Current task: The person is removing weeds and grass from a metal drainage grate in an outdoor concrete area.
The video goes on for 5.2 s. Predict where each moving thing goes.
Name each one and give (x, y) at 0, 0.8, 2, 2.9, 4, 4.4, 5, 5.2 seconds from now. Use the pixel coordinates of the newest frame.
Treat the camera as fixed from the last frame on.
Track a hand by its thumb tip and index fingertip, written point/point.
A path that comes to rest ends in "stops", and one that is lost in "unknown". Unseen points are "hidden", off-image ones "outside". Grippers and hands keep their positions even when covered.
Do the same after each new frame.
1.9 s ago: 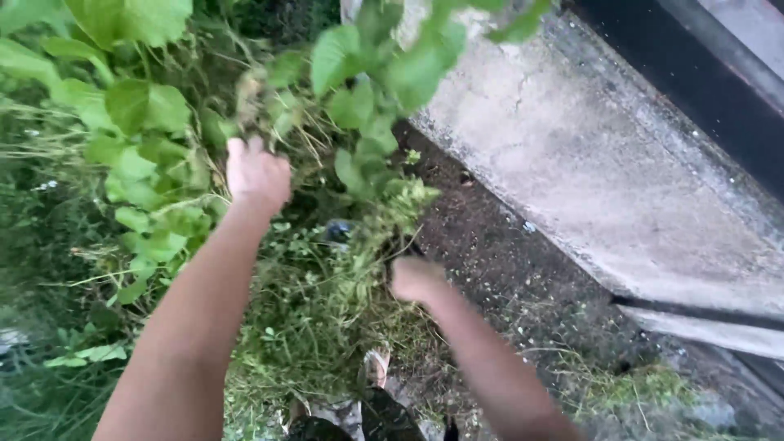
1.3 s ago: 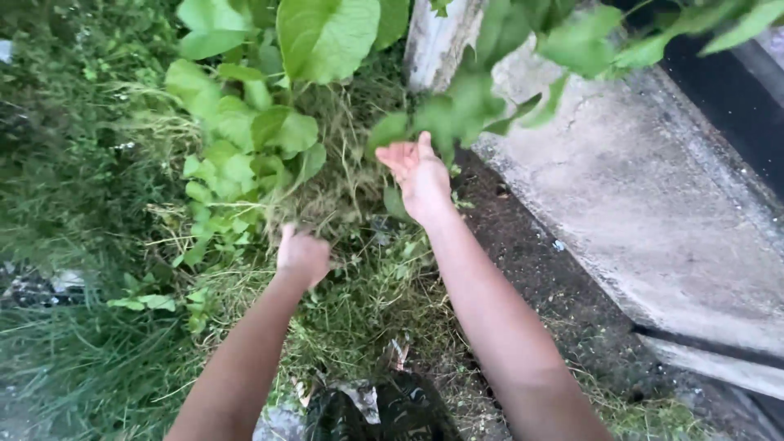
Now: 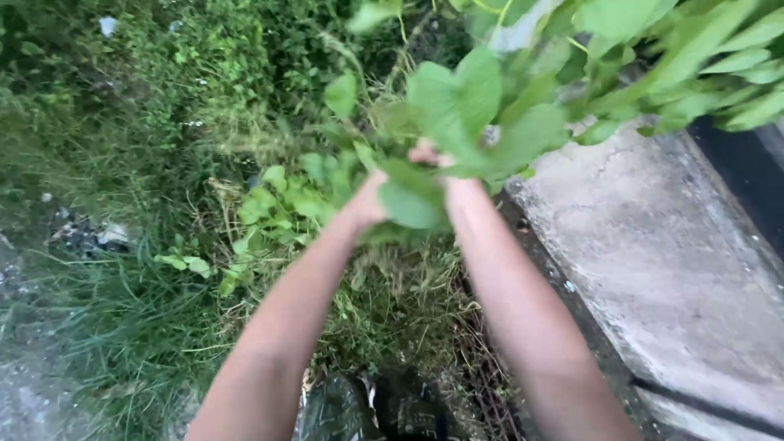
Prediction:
broad-leaved green vine: (429, 135) (354, 96) (213, 125) (275, 137) (198, 83) (303, 69) (606, 115) (630, 169)
tangled bunch of pulled weeds: (398, 263) (398, 263) (398, 263) (398, 263) (423, 202) (436, 201) (436, 201) (401, 187)
left hand: (429, 186)/(433, 171) (342, 73)/(333, 57) (109, 114)/(128, 100) (217, 155)/(217, 139) (45, 29)/(83, 24) (240, 56)/(276, 38) (593, 86)/(582, 79) (508, 164)/(493, 136)
right hand: (459, 104)/(442, 125) (317, 134)/(319, 124) (337, 149)/(376, 102) (283, 172)/(295, 144) (357, 243)/(351, 212) (303, 141)/(331, 102) (712, 122)/(697, 99) (729, 201)/(695, 182)

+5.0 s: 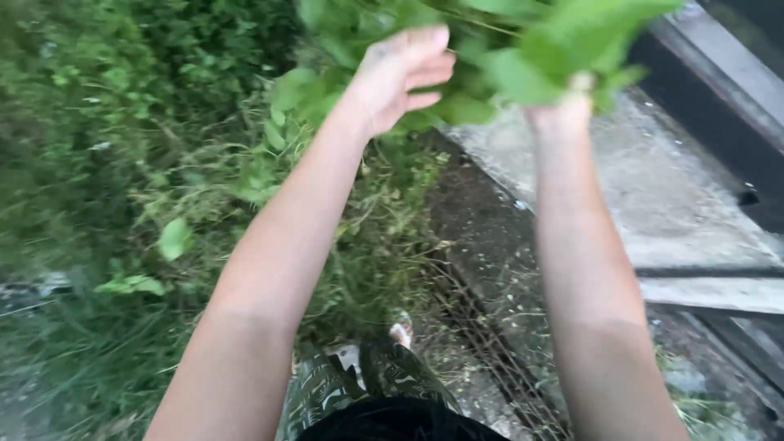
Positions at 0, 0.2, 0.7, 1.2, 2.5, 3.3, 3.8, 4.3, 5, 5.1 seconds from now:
broad-leaved green vine: (490, 61) (534, 108) (426, 97) (426, 97) (477, 120) (390, 124) stops
tangled bunch of pulled weeds: (312, 208) (308, 196) (271, 204) (252, 202) (248, 220) (243, 223) (216, 248) (215, 266) stops
branching green weed stalk: hidden hidden hidden hidden hidden hidden hidden (335, 135) (364, 164) (365, 163)
left hand: (438, 38)/(437, 33) (410, 139)/(391, 115) (327, 187)/(314, 165) (337, 157)/(322, 105) (290, 209)/(285, 210) (278, 221)/(276, 216) (344, 191)/(336, 169) (330, 229)/(331, 218) (340, 214)/(339, 225) (338, 213)/(338, 224)
right hand: (581, 40)/(560, 21) (629, 113)/(596, 102) (485, 208)/(477, 204) (404, 174)/(410, 168) (457, 102)/(460, 110) (354, 218)/(356, 189) (330, 244)/(326, 246) (337, 168)/(360, 152) (361, 199)/(366, 202) (361, 199)/(365, 203)

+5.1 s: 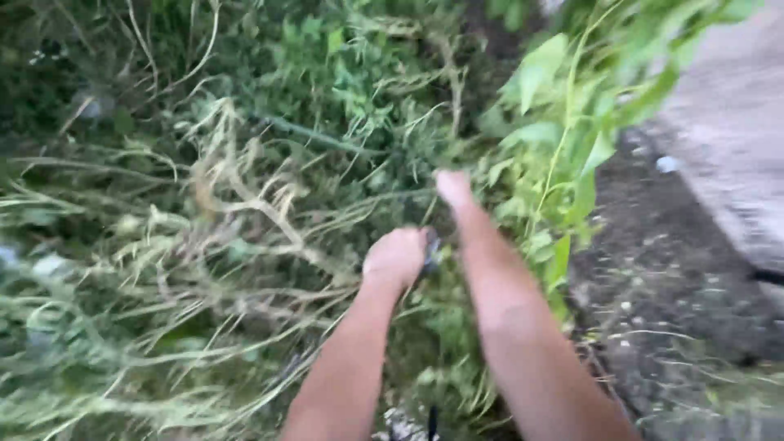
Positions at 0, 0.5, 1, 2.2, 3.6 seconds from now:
broad-leaved green vine: (564, 135) (564, 135) (564, 135) (564, 135) (552, 23)
blue and white plastic wrapper: (429, 249) (419, 349) hidden (410, 362) (410, 362)
branching green weed stalk: (451, 123) (440, 136) (380, 147) (476, 151) (476, 151)
left hand: (423, 235)/(418, 244) (389, 274)/(377, 285) (226, 326)/(234, 329) (322, 248)/(302, 215) (494, 6)/outside
right hand: (436, 174)/(439, 178) (420, 190)/(437, 195) (345, 231)/(387, 188) (534, 270)/(548, 259) (563, 186)/(538, 146)

